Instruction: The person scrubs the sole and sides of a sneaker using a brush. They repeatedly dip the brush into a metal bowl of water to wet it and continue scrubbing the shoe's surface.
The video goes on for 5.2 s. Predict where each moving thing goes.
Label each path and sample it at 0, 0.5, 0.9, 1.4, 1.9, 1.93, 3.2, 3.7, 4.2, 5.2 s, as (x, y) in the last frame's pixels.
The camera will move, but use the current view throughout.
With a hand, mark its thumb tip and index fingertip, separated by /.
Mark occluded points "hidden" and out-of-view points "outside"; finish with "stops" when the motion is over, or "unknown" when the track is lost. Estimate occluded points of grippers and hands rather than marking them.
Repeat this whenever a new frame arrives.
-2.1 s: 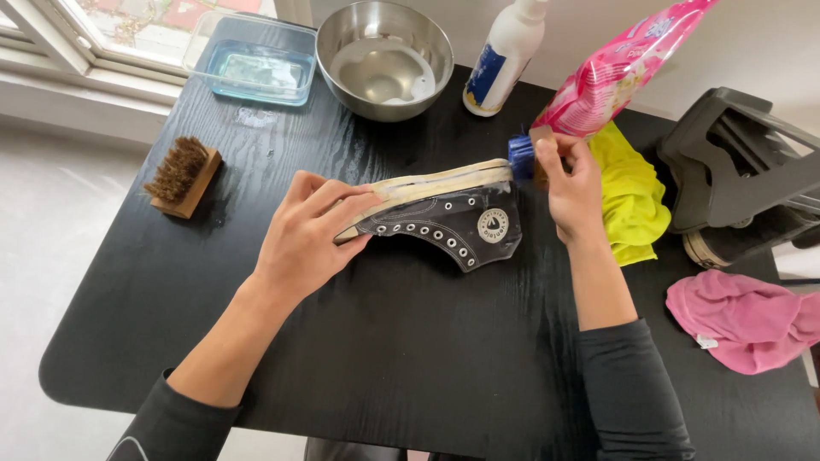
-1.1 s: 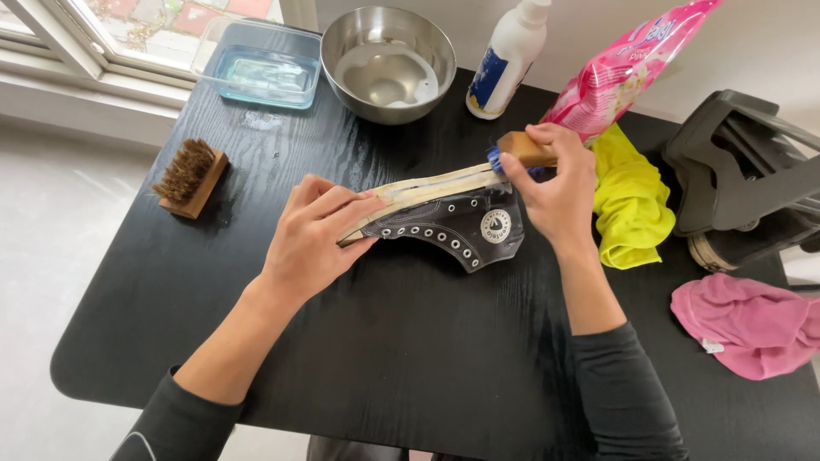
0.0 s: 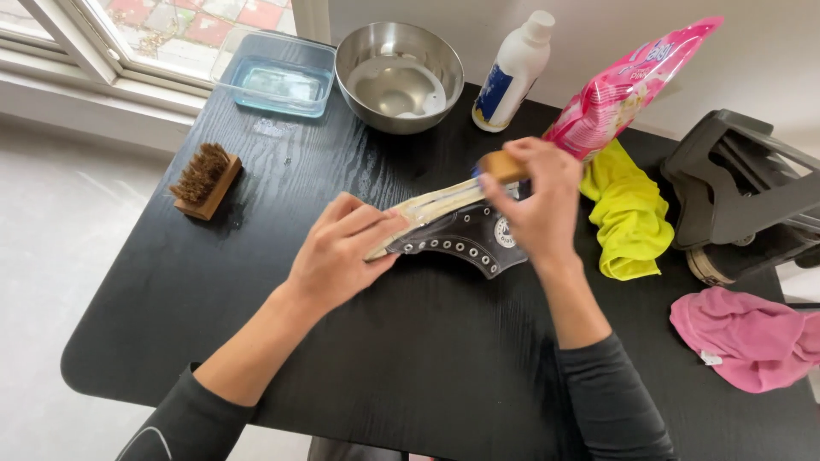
wooden brush with blue bristles: (502, 169) (479, 173) (497, 167) (496, 171) (490, 175) (498, 167) (447, 198) (451, 199) (465, 187) (489, 186)
left hand: (399, 244)/(409, 225) (403, 248)/(411, 235) (409, 251)/(418, 236) stops
right hand: (479, 179)/(507, 151) (458, 191)/(478, 157) (473, 186)/(494, 150) (473, 187)/(497, 155) (466, 194)/(486, 160) (471, 191)/(492, 156) (431, 225)/(442, 187) (435, 220)/(446, 182) (446, 202)/(463, 170) (473, 199)/(484, 166)

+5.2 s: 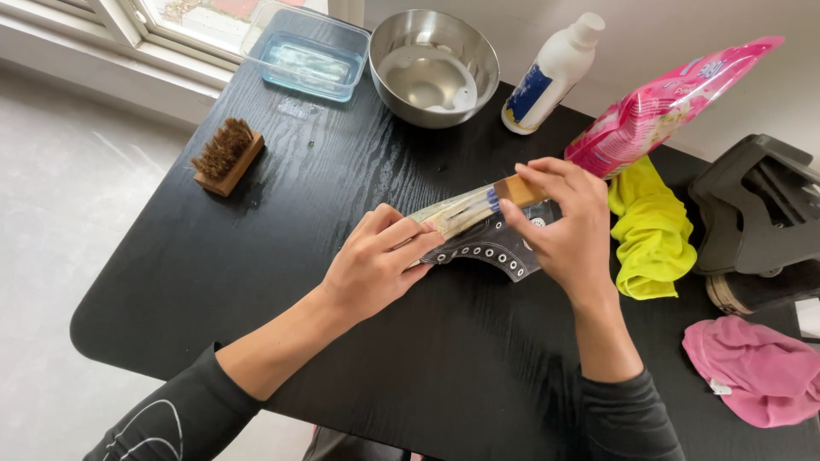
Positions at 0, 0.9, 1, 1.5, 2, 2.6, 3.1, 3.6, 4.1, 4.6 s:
wooden brush with blue bristles: (518, 192) (508, 199) (485, 208) (512, 184) (538, 179) (559, 176) (527, 186) (543, 168) (569, 171) (573, 162)
right hand: (500, 204)/(515, 172) (489, 217)/(505, 180) (466, 230)/(481, 188) (492, 204)/(507, 164) (516, 193)/(536, 159) (540, 184)/(563, 161) (498, 205)/(518, 172) (522, 179)/(548, 154) (563, 174)/(584, 159) (599, 158)/(599, 156)

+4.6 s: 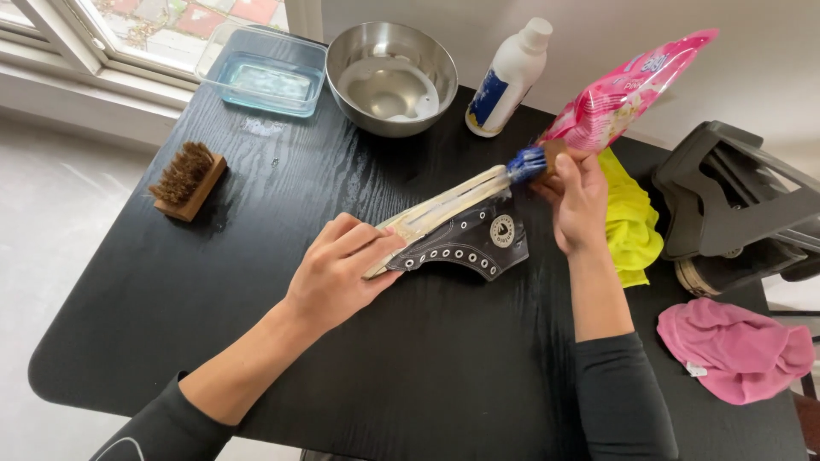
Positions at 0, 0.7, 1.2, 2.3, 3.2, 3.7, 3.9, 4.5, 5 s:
black high-top sneaker: (451, 232) (447, 231) (446, 233) (440, 238) (435, 239) (438, 238) (435, 242) (436, 243) (443, 235)
wooden brush with blue bristles: (536, 161) (523, 165) (504, 175) (460, 193) (444, 196) (443, 192) (429, 203) (431, 203) (465, 189)
right hand: (559, 156)/(560, 153) (515, 171)/(535, 148) (483, 185)/(507, 158) (438, 214)/(458, 181) (426, 216)/(448, 181) (425, 205)/(452, 175) (406, 222)/(432, 188) (410, 222)/(436, 189) (446, 207)/(469, 176)

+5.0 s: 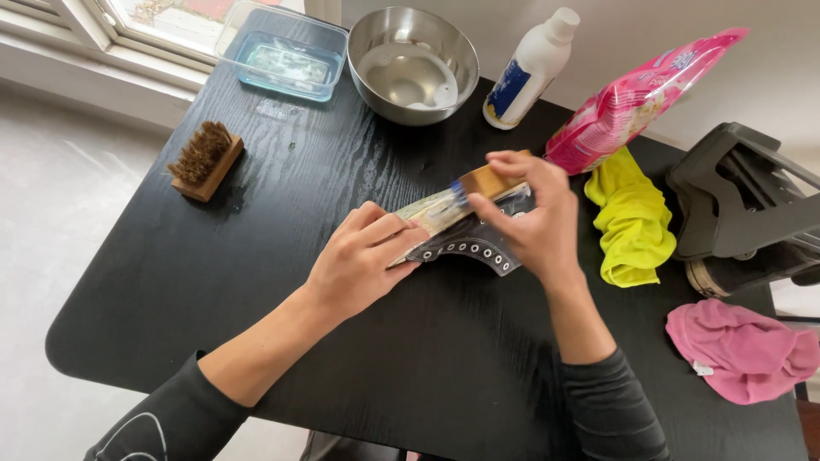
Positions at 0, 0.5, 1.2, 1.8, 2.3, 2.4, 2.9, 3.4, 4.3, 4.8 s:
wooden brush with blue bristles: (487, 181) (506, 176) (549, 162) (552, 159) (554, 158) (548, 163) (557, 156) (549, 162) (526, 168) (540, 164)
right hand: (467, 198)/(492, 168) (484, 189)/(508, 164) (532, 167)/(557, 149) (564, 154)/(572, 141) (578, 151)/(579, 142) (572, 157)/(569, 149) (584, 146)/(574, 146) (534, 166)/(556, 145) (502, 178)/(529, 153) (518, 174)/(547, 149)

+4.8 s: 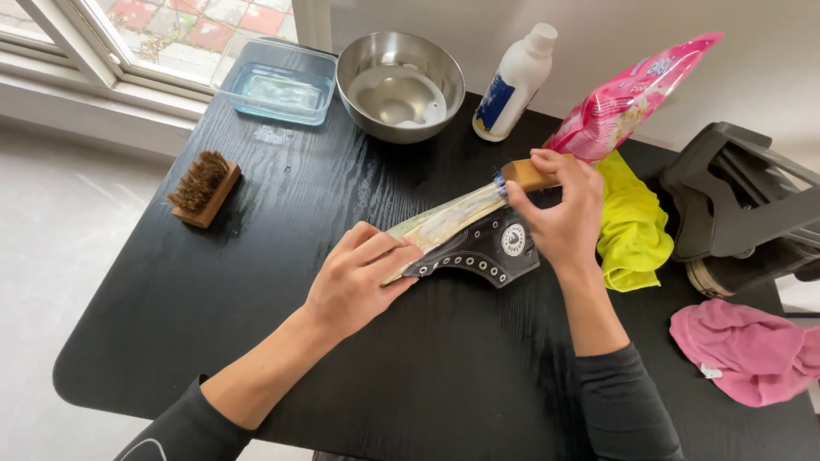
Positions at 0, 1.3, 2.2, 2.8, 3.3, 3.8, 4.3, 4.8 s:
wooden brush with blue bristles: (527, 175) (490, 193) (514, 185) (464, 208) (465, 205) (464, 206) (479, 197) (465, 204)
right hand: (506, 186)/(532, 160) (468, 210)/(494, 182) (493, 198)/(519, 173) (443, 227)/(466, 198) (444, 223)/(466, 195) (444, 225)/(467, 192) (459, 211)/(484, 185) (444, 218)/(467, 191)

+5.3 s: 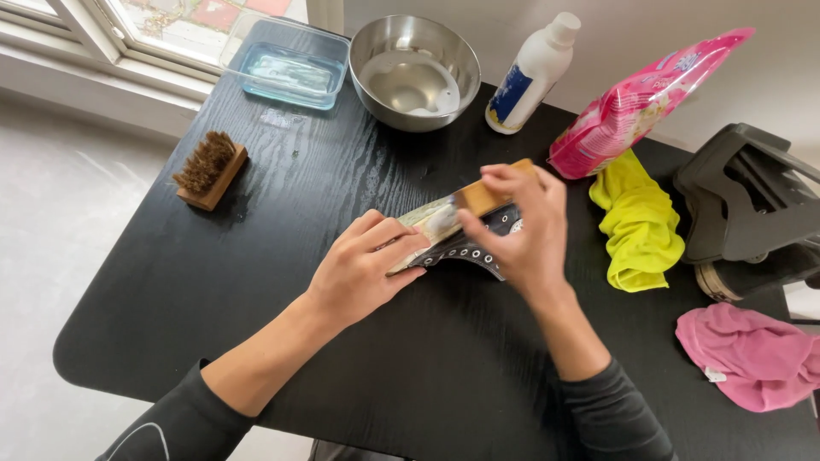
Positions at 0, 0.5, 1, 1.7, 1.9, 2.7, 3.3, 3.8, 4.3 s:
wooden brush with blue bristles: (484, 195) (497, 176) (492, 185) (487, 193) (510, 183) (484, 189) (506, 180) (489, 189) (513, 174)
right hand: (458, 213)/(487, 184) (471, 192)/(500, 161) (466, 201)/(489, 169) (463, 212)/(482, 180) (488, 195)/(512, 166) (462, 210)/(482, 177) (483, 194)/(506, 166) (469, 210)/(486, 177) (490, 189)/(512, 163)

